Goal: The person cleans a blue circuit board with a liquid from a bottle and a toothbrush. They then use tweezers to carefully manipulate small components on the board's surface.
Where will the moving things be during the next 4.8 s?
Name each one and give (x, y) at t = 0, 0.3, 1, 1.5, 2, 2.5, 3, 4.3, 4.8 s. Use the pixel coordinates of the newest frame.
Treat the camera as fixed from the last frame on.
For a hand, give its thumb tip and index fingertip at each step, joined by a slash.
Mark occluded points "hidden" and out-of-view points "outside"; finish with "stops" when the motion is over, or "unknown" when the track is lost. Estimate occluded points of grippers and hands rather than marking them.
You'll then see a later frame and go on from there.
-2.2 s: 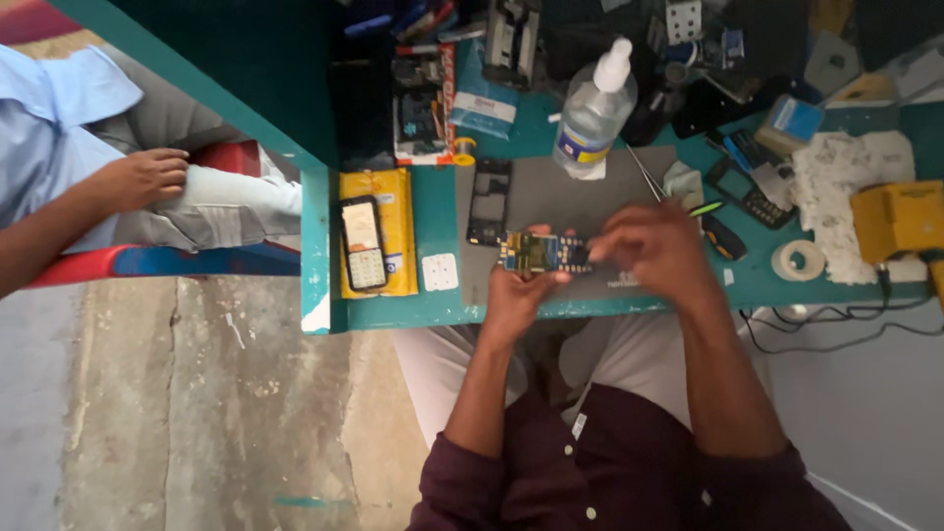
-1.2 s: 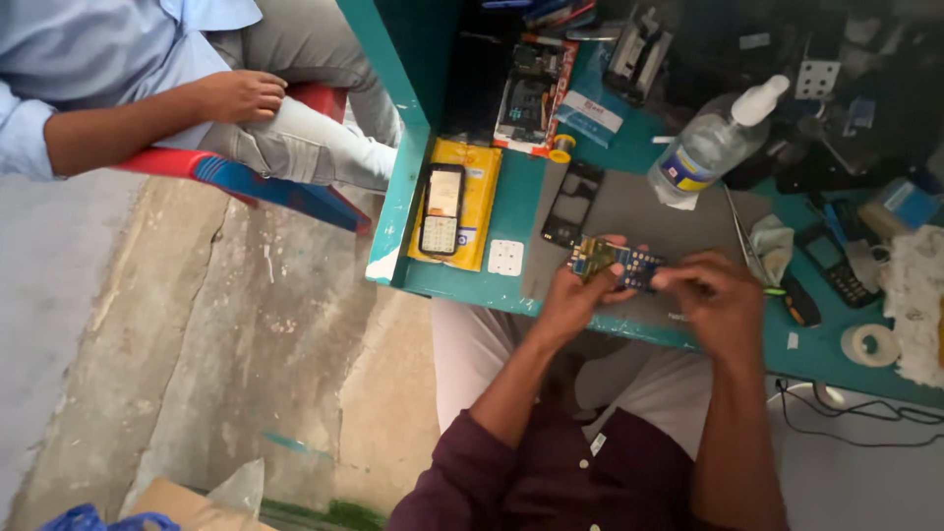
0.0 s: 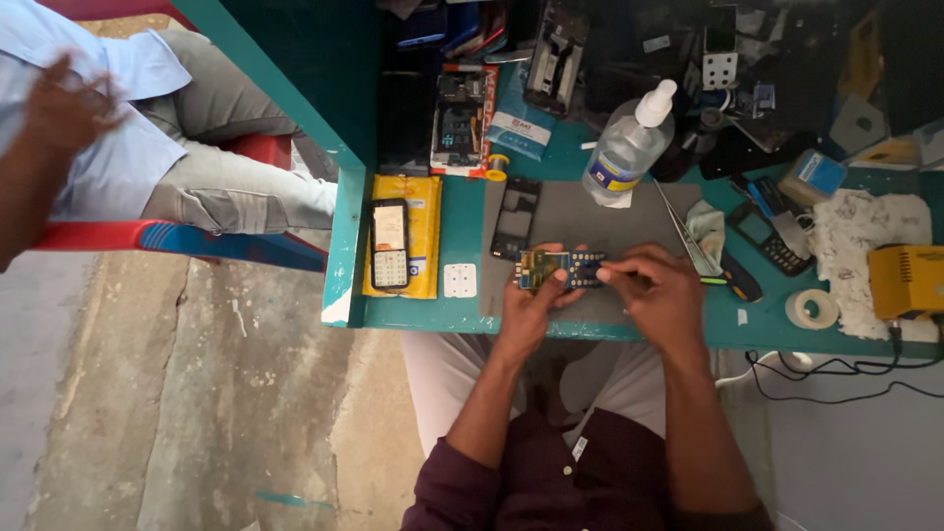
green and black toothbrush: (655, 274) (657, 282) (662, 282) (658, 266) (645, 263) (648, 267) (660, 266) (665, 271) (635, 248)
right hand: (596, 275)/(599, 269) (604, 277)/(607, 270) (609, 279)/(615, 268) (607, 263)/(608, 256) (594, 262)/(595, 259) (596, 285)/(598, 279) (601, 282)/(605, 273) (624, 270)/(622, 262) (632, 250)/(639, 216)

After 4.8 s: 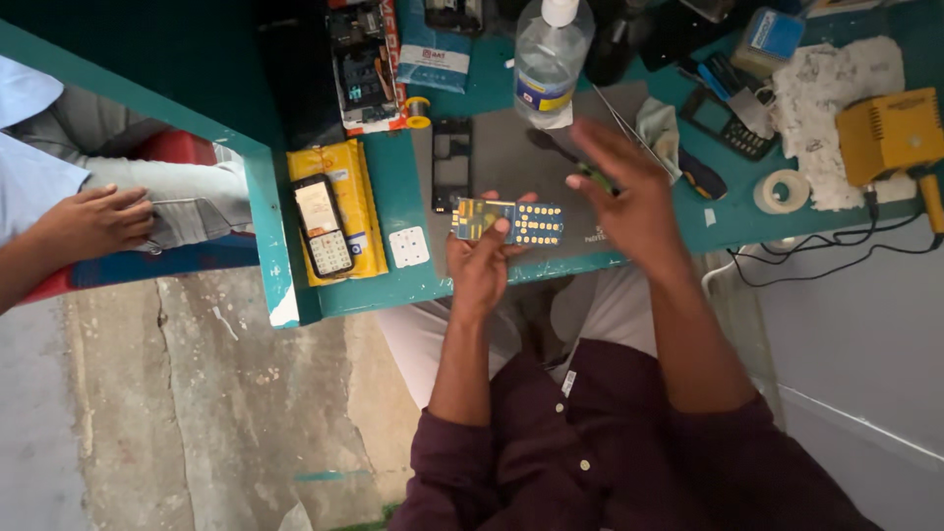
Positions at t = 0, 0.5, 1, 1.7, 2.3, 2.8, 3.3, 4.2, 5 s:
green and black toothbrush: (587, 170) (578, 188) stops
metal tweezers: (627, 127) (633, 131) (625, 153) (673, 213) (629, 212) (621, 212) (613, 238) (601, 234) (601, 231)
left hand: (505, 222)/(499, 194) (510, 226)/(507, 196) (511, 223)/(506, 192) (510, 219)/(505, 189) (527, 222)/(500, 189) stops
right hand: (580, 175)/(579, 135) (652, 145)/(654, 139) (636, 176)/(647, 165) (645, 227)/(644, 203) (570, 221)/(596, 205) (562, 224)/(587, 210) (555, 245)/(578, 233) (546, 242)/(566, 231) (546, 244)/(564, 231)

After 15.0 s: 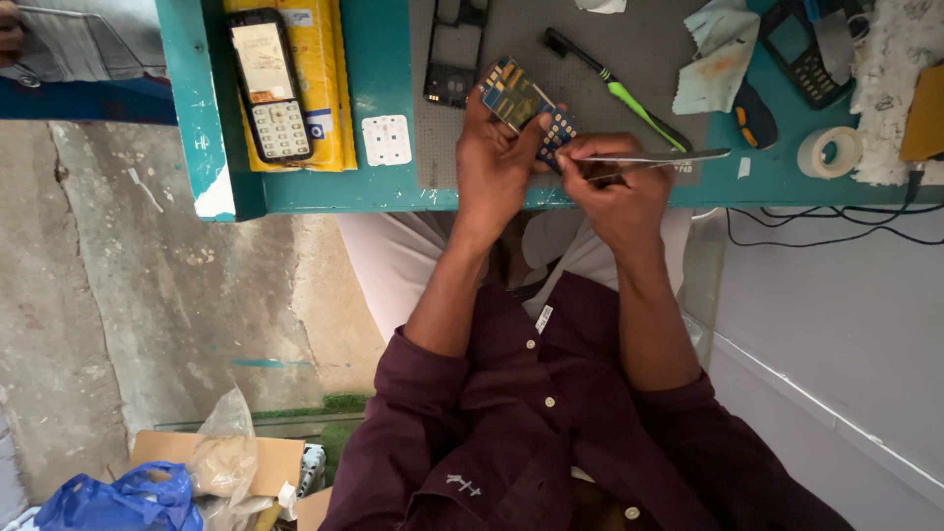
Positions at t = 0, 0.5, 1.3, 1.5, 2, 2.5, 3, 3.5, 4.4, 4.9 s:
metal tweezers: (645, 158) (644, 152) (649, 151) (649, 149) (690, 138) (679, 147) (677, 154) (677, 153) (664, 159) (664, 154)
right hand: (560, 158)/(581, 151) (559, 155)/(578, 146) (559, 154)/(579, 147) (559, 154)/(579, 145) (612, 139)/(640, 125) (597, 156)/(632, 141) (590, 155)/(628, 145) (590, 154)/(625, 144) (581, 156)/(615, 144) (582, 153)/(614, 140)

